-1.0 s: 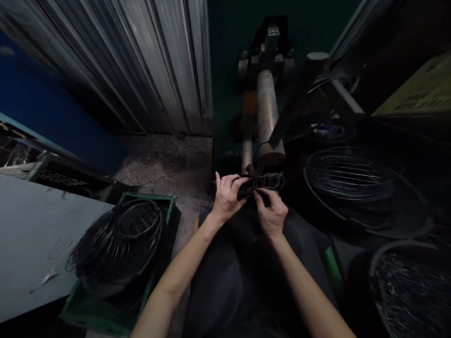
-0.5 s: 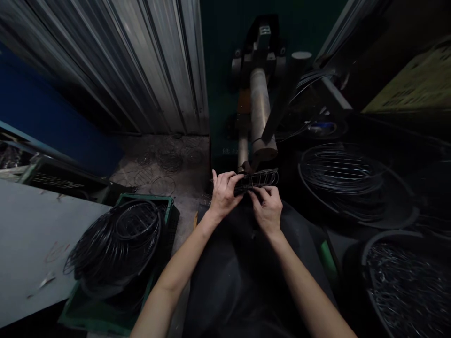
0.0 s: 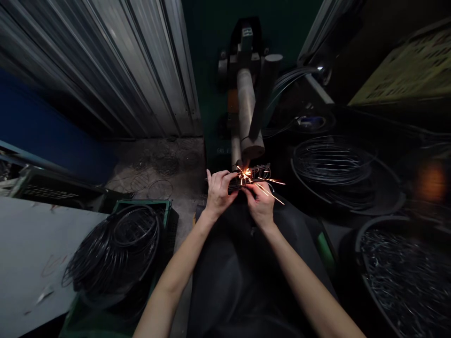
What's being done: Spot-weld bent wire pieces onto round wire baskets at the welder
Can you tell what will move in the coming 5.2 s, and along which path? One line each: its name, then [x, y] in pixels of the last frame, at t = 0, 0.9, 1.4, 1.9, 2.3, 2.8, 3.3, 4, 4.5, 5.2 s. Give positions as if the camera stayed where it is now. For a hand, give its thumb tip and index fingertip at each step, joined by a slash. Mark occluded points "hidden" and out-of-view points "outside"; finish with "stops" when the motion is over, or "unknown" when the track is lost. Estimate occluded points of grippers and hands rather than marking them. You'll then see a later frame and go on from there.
round wire basket: [249, 177] [238, 185] [251, 211] [250, 214] [250, 209] [250, 203] [243, 197] [240, 182] [241, 178] [242, 177]
bent wire piece: hidden hidden hidden hidden [308, 247] [252, 203] [244, 203] [244, 190] [244, 187] [245, 186]
left hand: [235, 187]/[235, 174] [224, 197]/[217, 185] [237, 222]/[231, 202] [236, 220]/[235, 205] [237, 216]/[234, 201] [241, 214]/[242, 197] [238, 208]/[238, 193] [239, 194]/[237, 181] [240, 190]/[237, 176] [239, 188]/[237, 175]
right hand: [245, 186]/[242, 186] [368, 272]/[373, 279] unknown

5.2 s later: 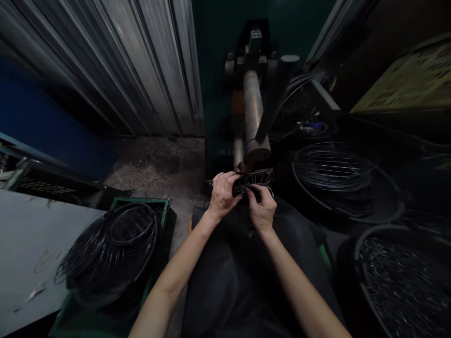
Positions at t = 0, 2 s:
round wire basket: [245, 180] [244, 192]
left hand: [241, 191]/[240, 177] [226, 204]/[217, 187]

